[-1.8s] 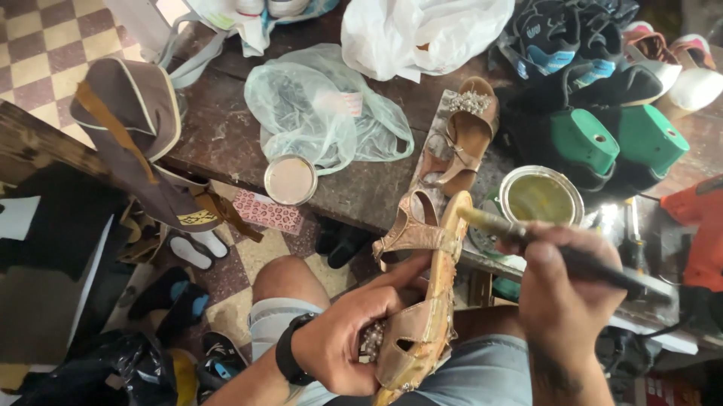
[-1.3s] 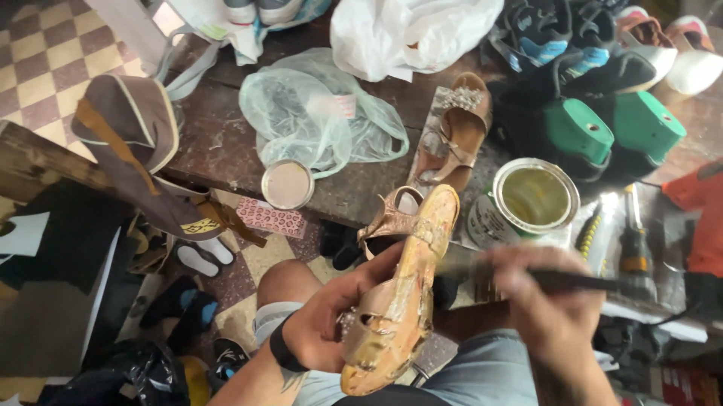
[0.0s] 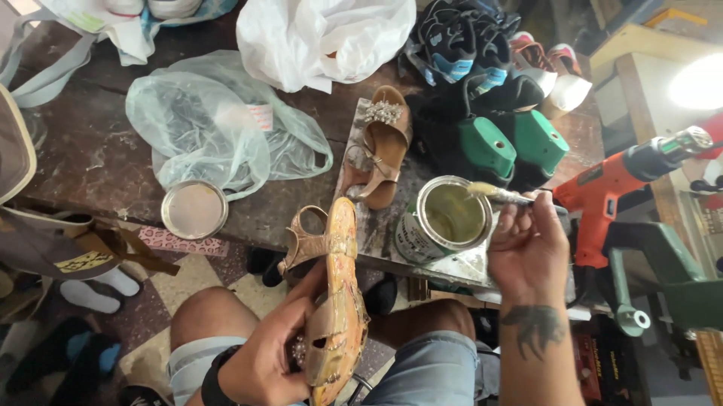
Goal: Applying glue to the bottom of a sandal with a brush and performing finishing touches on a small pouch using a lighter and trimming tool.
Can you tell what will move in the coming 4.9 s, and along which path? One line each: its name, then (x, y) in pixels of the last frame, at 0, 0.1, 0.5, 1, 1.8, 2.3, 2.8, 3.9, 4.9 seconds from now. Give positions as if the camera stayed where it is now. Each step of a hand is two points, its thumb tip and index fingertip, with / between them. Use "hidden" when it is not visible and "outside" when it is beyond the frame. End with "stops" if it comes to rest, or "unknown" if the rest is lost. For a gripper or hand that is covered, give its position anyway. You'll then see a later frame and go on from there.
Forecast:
tan beaded sandal: (337, 302) (339, 303) (345, 313) (364, 329) (374, 348) (374, 345) (374, 350) (352, 343) (331, 322)
dark-handled glue brush: (520, 200) (519, 200) (523, 215) (495, 281) (502, 290) (505, 280) (514, 300) (516, 319) (475, 303)
left hand: (340, 368)/(334, 333) (341, 364)/(336, 332) (344, 385)/(351, 305) outside/(374, 349) outside/(380, 374) outside/(381, 372) outside/(374, 384) outside/(333, 390) (315, 304)/(340, 292)
right hand: (543, 196)/(537, 201) (546, 193)/(529, 206) (516, 213)/(527, 208) (485, 286)/(485, 269) (483, 292)/(484, 276) (485, 266)/(489, 262) (490, 296)/(492, 274) (468, 306)/(472, 288) (445, 296)/(442, 279)

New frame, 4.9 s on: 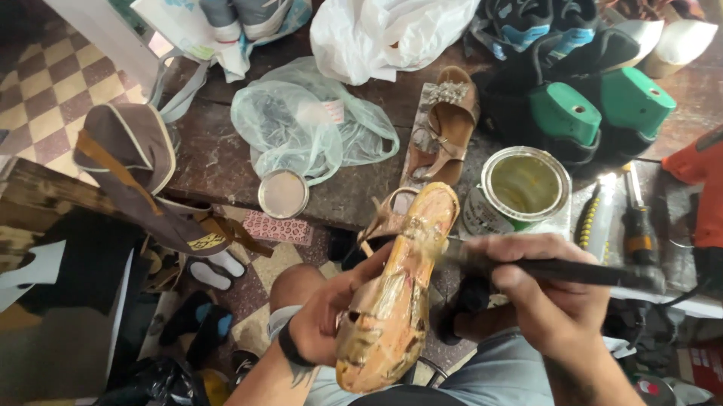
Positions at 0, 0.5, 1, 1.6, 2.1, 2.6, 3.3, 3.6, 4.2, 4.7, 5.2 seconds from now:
tan beaded sandal: (398, 288) (392, 262) (390, 246) (381, 233) (385, 235) (392, 243) (401, 249) (402, 250) (406, 250) (411, 256) (417, 269)
dark-handled glue brush: (542, 268) (524, 263) (492, 273) (483, 272) (509, 289) (521, 250) (501, 233) (504, 227) (522, 255) (523, 217) (531, 220)
left hand: (383, 272)/(405, 261) (381, 255)/(407, 243) (364, 295)/(372, 251) (368, 265)/(372, 224) (368, 257)/(375, 218) (375, 243)/(389, 219) (394, 258)/(398, 235) (391, 273)/(385, 253) (400, 296)/(391, 264) (408, 321)/(414, 251) (415, 344)/(408, 300)
right hand: (508, 261)/(506, 245) (483, 279)/(475, 260) (460, 281)/(455, 267) (454, 294)/(443, 273) (472, 291)/(468, 275) (504, 274)/(510, 217) (471, 262)/(484, 221) (475, 242)/(499, 214) (503, 255)/(521, 234) (506, 219)/(523, 207) (518, 213)/(532, 203)

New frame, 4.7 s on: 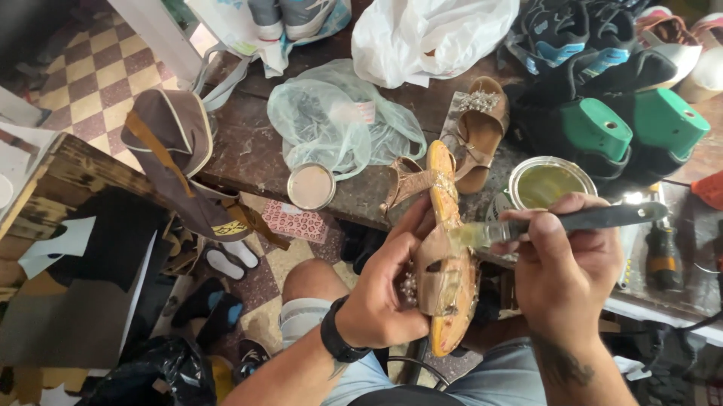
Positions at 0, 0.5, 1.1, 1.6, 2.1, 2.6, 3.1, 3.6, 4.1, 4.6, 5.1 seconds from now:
tan beaded sandal: (447, 250) (452, 263) (458, 280) (423, 279) (422, 279) (409, 287) (291, 273) (195, 337) (99, 383) (141, 378) outside
dark-handled glue brush: (559, 223) (567, 227) (588, 203) (614, 233) (601, 249) (576, 267) (497, 259) (374, 292) (256, 288) (55, 324) outside
left hand: (440, 311)/(450, 245) (446, 333)/(442, 291) (440, 361)/(438, 313) (385, 336)/(399, 305) (379, 342)/(396, 308) (363, 354)/(390, 283) (221, 299)/(290, 247) (144, 399)/(196, 306) outside/(85, 377) (176, 364)/(165, 351) outside
right hand: (542, 224)/(560, 214) (555, 219)/(569, 211) (565, 193)/(585, 194) (579, 215)/(619, 214) (560, 229)/(588, 223) (527, 259)/(533, 246) (468, 280)/(487, 253) (304, 325)/(359, 290) (214, 309)/(238, 293) (64, 338)/(35, 349) outside

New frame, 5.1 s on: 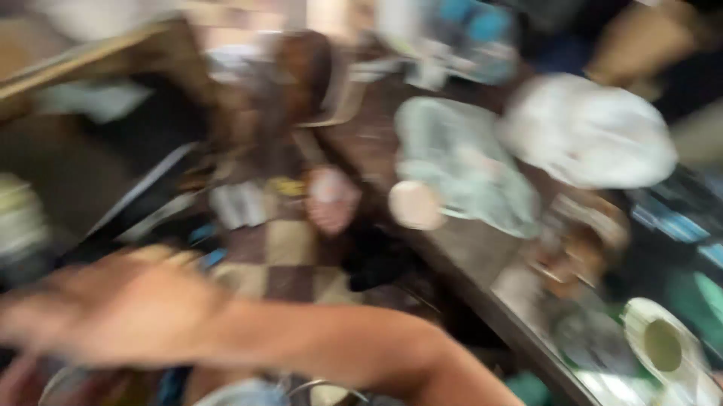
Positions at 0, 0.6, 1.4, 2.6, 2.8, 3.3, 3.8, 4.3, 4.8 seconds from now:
tan beaded sandal: (578, 246) (578, 246) (578, 246) (578, 246) (578, 246) (578, 246) (568, 229) (523, 197) (415, 235)
dark-handled glue brush: (23, 254) outside outside outside outside outside outside outside (563, 390)
left hand: (120, 332)/(106, 284) outside outside outside outside (447, 289)/(473, 260) (557, 269)/(546, 254) (520, 235)/(508, 222) (438, 209)/(450, 212)
right hand: (66, 329)/(18, 317) outside outside outside outside outside unknown

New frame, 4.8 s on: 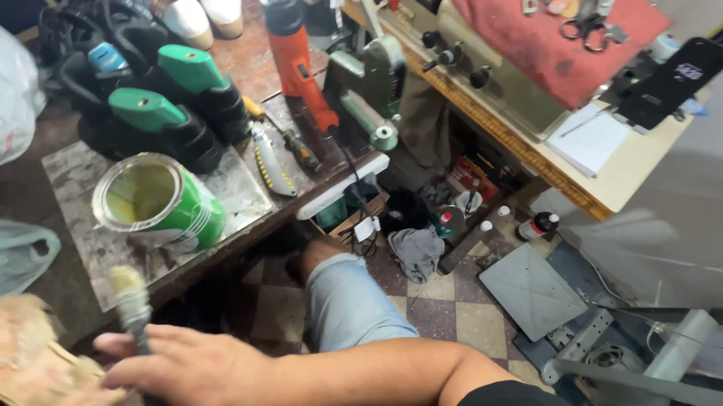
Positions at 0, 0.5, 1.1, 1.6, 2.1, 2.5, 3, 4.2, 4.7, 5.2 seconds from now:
tan beaded sandal: (40, 367) (32, 397) outside outside outside outside outside outside outside outside
dark-handled glue brush: (140, 336) outside (136, 159) (141, 199) (196, 146) (178, 152) (160, 226) (121, 262) (121, 247) (127, 226)
right hand: (154, 396)/(111, 374) outside (136, 153)/(121, 161) (143, 210)/(136, 201) (205, 139)/(194, 137) (191, 126)/(191, 138) (137, 228)/(153, 221) (103, 271)/(118, 261) (105, 254)/(118, 254) (111, 229)/(118, 228)

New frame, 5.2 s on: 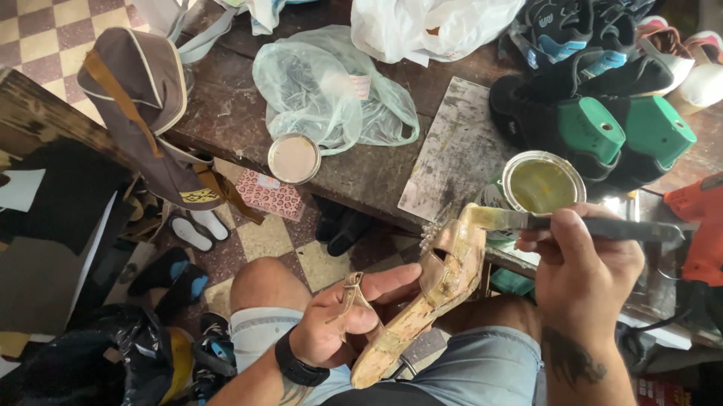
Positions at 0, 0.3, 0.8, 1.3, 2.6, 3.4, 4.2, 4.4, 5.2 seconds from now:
tan beaded sandal: (427, 295) (420, 289) (416, 279) (414, 272) (412, 257) (403, 266) (389, 247) (381, 235) (404, 240)
dark-handled glue brush: (574, 224) (569, 255) (555, 289) (540, 313) (472, 361) (567, 270) (537, 181) (597, 171) (631, 182)
left hand: (373, 323)/(412, 270) (372, 313)/(411, 261) (377, 293)/(412, 237) (378, 289)/(410, 230) (376, 275)/(404, 216) (343, 286)/(379, 235) (345, 255)/(369, 213) (343, 236)/(363, 199) (372, 257)/(380, 233)
right hand: (561, 214)/(562, 217) (556, 257)/(556, 239) (527, 284)/(540, 271) (510, 308)/(519, 294) (462, 365)/(462, 347) (529, 270)/(519, 260) (534, 189)/(530, 176) (592, 172)/(589, 166) (626, 184)/(648, 179)

